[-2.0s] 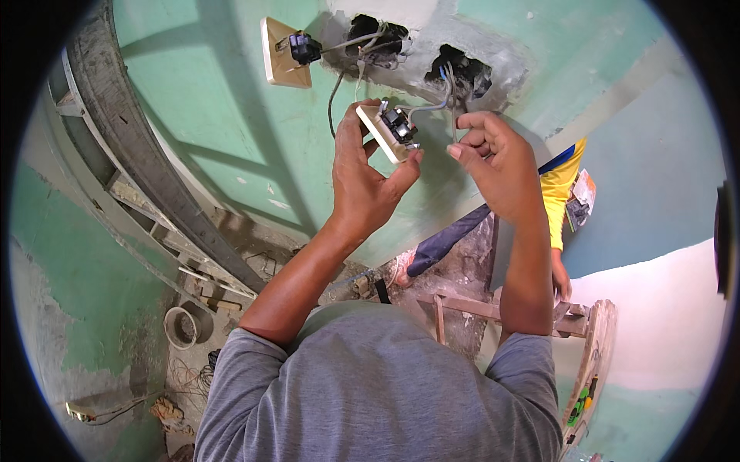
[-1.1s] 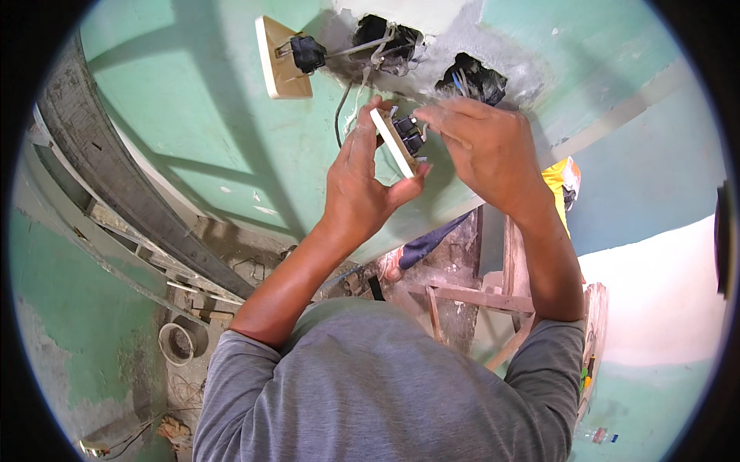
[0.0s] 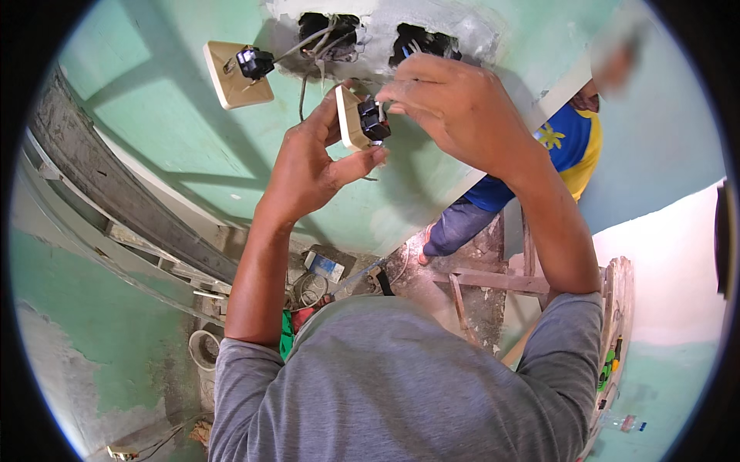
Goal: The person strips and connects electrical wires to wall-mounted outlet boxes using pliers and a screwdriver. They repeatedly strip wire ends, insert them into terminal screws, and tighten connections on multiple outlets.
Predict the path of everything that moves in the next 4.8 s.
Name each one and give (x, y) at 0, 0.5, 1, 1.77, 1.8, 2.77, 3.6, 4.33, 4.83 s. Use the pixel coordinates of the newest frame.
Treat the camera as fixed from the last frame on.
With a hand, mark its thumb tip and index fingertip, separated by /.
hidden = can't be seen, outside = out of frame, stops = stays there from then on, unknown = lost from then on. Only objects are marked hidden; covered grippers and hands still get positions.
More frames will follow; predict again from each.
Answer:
beige outlet plate with black terminal block: (360, 120) (359, 126) (347, 127) (346, 122) (345, 121) (342, 129) (350, 134) (351, 135) (345, 135)
grey wire with stripped end: hidden hidden (424, 100) (408, 121) (406, 117) (423, 87) (432, 91) (437, 81) (431, 79)
left hand: (386, 155)/(357, 89) (370, 140)/(363, 101) (342, 136)/(354, 105) (369, 155)/(344, 94) (370, 154)/(342, 92) (339, 137)/(340, 103) (338, 128)/(354, 108) (346, 135)/(357, 109) (336, 135)/(342, 110)
right hand: (404, 107)/(394, 98) (398, 96)/(387, 86) (439, 117)/(437, 107) (421, 149)/(406, 132) (421, 150)/(405, 134) (419, 133)/(419, 123) (427, 138)/(420, 123) (418, 120)/(418, 111) (407, 115)/(408, 109)

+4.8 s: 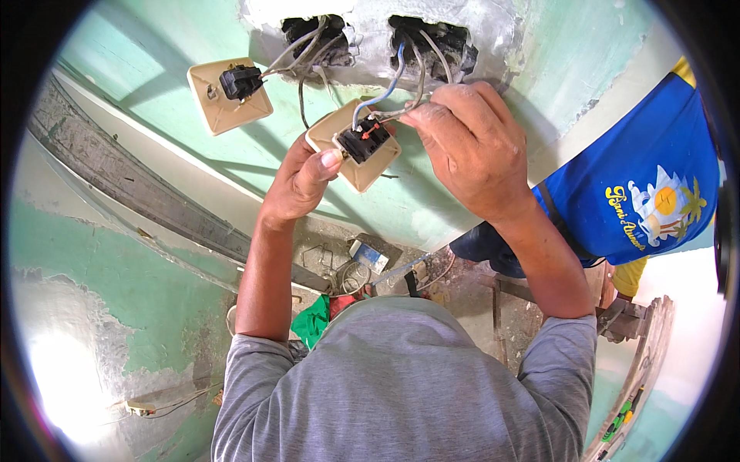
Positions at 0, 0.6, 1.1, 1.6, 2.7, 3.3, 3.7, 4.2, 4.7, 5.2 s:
left hand: (334, 151)/(360, 113) (336, 151)/(357, 114) (340, 153)/(364, 114) (342, 156)/(362, 117) (346, 152)/(369, 121) (335, 144)/(362, 113) (338, 152)/(361, 116) (337, 157)/(356, 128) (353, 168)/(357, 121) (389, 184)/(348, 114)
right hand: (421, 124)/(420, 117) (415, 122)/(420, 116) (421, 122)/(423, 116) (424, 125)/(428, 119) (429, 124)/(429, 121) (429, 130)/(428, 123) (432, 137)/(429, 121) (434, 134)/(431, 122) (421, 128)/(422, 122) (440, 112)/(449, 96)

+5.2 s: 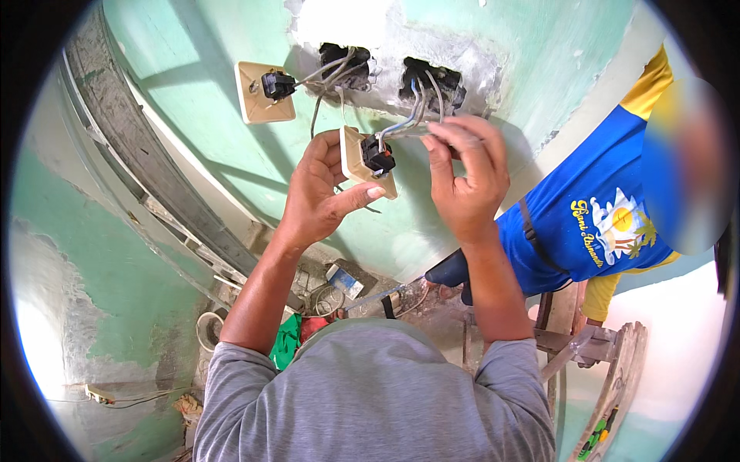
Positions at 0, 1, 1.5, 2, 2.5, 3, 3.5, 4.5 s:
beige outlet plate with black terminal block: (369, 161) (383, 158) (384, 156) (386, 157) (385, 157) (385, 158) (386, 158) (376, 160)
grey wire with stripped end: (441, 115) (455, 114) (458, 117) (459, 119) (457, 119) (454, 119) (453, 120) (442, 124)
left hand: (383, 192)/(355, 133) (402, 191)/(373, 139) (399, 190)/(379, 135) (392, 185)/(370, 132) (395, 182)/(367, 127) (393, 180)/(371, 127) (393, 182)/(369, 127) (374, 177)/(365, 129)
right hand: (431, 138)/(440, 126) (436, 132)/(436, 127) (441, 132)/(435, 134) (441, 130)/(436, 131) (441, 130)/(434, 131) (438, 130)/(428, 134) (435, 130)/(426, 137) (419, 133)/(411, 134)

